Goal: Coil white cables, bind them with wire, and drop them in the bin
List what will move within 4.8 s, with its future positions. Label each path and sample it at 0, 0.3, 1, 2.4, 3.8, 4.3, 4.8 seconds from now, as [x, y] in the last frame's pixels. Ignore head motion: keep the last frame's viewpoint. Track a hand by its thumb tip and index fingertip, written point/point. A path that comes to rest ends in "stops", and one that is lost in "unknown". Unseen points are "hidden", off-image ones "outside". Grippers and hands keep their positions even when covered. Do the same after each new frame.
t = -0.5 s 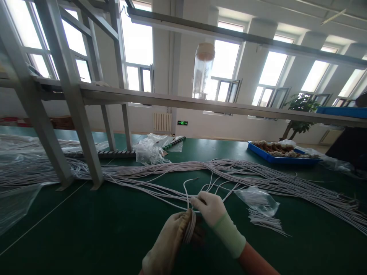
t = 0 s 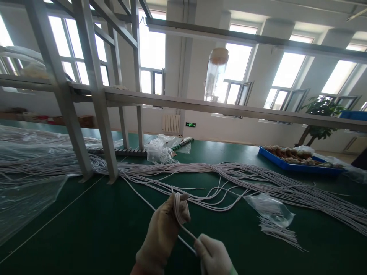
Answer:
white cable: [181, 211] [193, 223] [176, 207] [195, 223] [192, 215] [197, 216] [184, 209]
left hand: [179, 197]/[187, 199] [200, 218]/[203, 225] [174, 194]/[183, 195] [199, 225]/[196, 216] unknown
right hand: [192, 238]/[197, 253] [200, 203]/[208, 206] [195, 244]/[193, 254] [200, 212]/[198, 218] [197, 231]/[194, 226] [200, 225]/[197, 225] [198, 245]/[196, 244]

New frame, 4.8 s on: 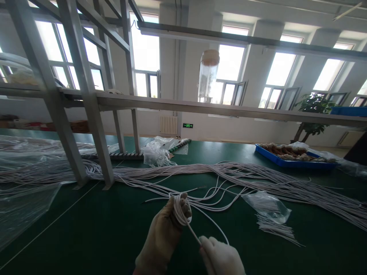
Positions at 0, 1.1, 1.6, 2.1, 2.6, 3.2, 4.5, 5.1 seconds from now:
white cable: [181, 212] [203, 228] [190, 219] [193, 221] [181, 214] [196, 225] [207, 235] [205, 236]
left hand: [175, 199]/[182, 196] [209, 231]/[206, 226] [190, 212]/[192, 209] [196, 232]/[193, 224] [189, 220]/[184, 215] [197, 233]/[191, 213] [207, 224]/[207, 223] [211, 229]/[204, 220]
right hand: [197, 248]/[194, 247] [204, 208]/[204, 216] [204, 238]/[206, 249] [192, 228]/[192, 231] [206, 225]/[205, 230] [213, 213]/[217, 230] [216, 224]/[204, 224] [212, 234]/[208, 232]

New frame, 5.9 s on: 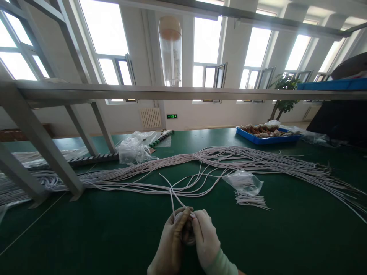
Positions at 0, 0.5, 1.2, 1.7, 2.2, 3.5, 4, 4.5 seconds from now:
white twist tie: hidden hidden hidden hidden [246, 199] [192, 214] [189, 212] [187, 210]
left hand: [185, 220]/[185, 212] [184, 218]/[184, 210] [178, 220]/[180, 206] [177, 220]/[180, 205] [182, 223]/[183, 208] [193, 230]/[189, 216] [186, 216]/[185, 211] [187, 222]/[187, 214]
right hand: [194, 216]/[187, 223] [193, 211]/[188, 223] [255, 205]/[251, 204] [259, 204]/[253, 201] [250, 206]/[245, 206] [195, 221]/[189, 205] [193, 219]/[187, 207] [191, 209]/[185, 207]

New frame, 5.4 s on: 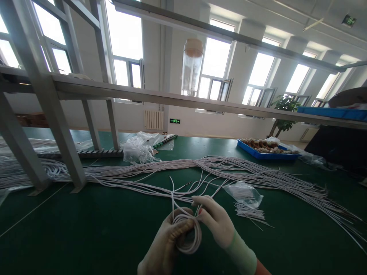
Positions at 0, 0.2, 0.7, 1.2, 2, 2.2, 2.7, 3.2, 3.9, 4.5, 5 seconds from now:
white cable: [188, 233] [190, 236] [187, 236] [185, 239] [192, 228] [187, 232] [188, 226] [187, 232] [188, 229] [183, 223] [186, 218]
white twist tie: [198, 212] [201, 215] [196, 218] [194, 220] [201, 221] [200, 219] [198, 218] [197, 220] [194, 215] hidden hidden
left hand: [192, 218]/[189, 213] [194, 220]/[192, 214] [191, 220]/[191, 214] [193, 230]/[191, 219] [201, 231]/[201, 225] [196, 220]/[192, 214] [200, 225]/[197, 219] [196, 219]/[194, 214] [192, 209]/[192, 210] [188, 229]/[184, 217] [183, 223]/[179, 212]
right hand: [199, 209]/[192, 201] [210, 205]/[199, 196] [199, 225]/[195, 224] [198, 227]/[196, 225] [198, 226]/[203, 234] [204, 211]/[205, 222] [198, 221]/[201, 227] [200, 220]/[199, 226] [196, 213]/[190, 220] [191, 248]/[179, 229] [192, 226]/[191, 223]

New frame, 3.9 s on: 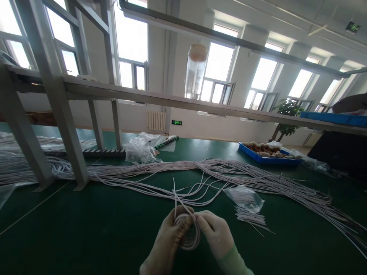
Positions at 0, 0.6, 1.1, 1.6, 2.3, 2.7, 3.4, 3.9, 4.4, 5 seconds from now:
white cable: [188, 231] [182, 225] [186, 219] [186, 227] [182, 225] [180, 226] [183, 229] [182, 229] [184, 229] [189, 233]
left hand: [193, 211]/[192, 212] [188, 230]/[183, 218] [183, 225]/[179, 213] [187, 217]/[186, 211] [185, 222]/[179, 214] [179, 209]/[183, 209] [182, 215]/[183, 212] [185, 218]/[183, 215] [183, 222]/[186, 215] [194, 226]/[189, 213]
right hand: [196, 214]/[190, 222] [190, 250]/[179, 230] [191, 228]/[190, 225] [187, 223]/[183, 220] [186, 222]/[182, 213] [185, 218]/[183, 214] [194, 211]/[182, 218] [193, 213]/[185, 217] [194, 216]/[190, 213] [252, 224]/[251, 222]

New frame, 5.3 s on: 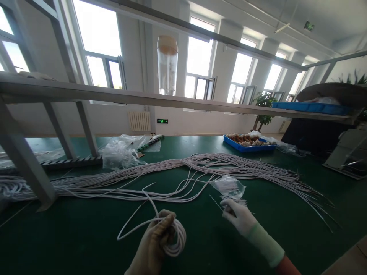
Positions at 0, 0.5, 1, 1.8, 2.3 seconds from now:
white cable: [174, 237] [174, 248] [175, 245] [175, 236] [174, 239]
white twist tie: [217, 204] [187, 233] [171, 239] [182, 210] [182, 211]
left hand: [172, 216]/[174, 218] [170, 218]/[177, 224] [173, 221]/[178, 223] [180, 233]/[180, 218] [178, 235]/[175, 219]
right hand: [227, 214]/[220, 209] [198, 227]/[190, 227] [185, 227]/[179, 225] [179, 227]/[172, 215] [178, 218]/[173, 217]

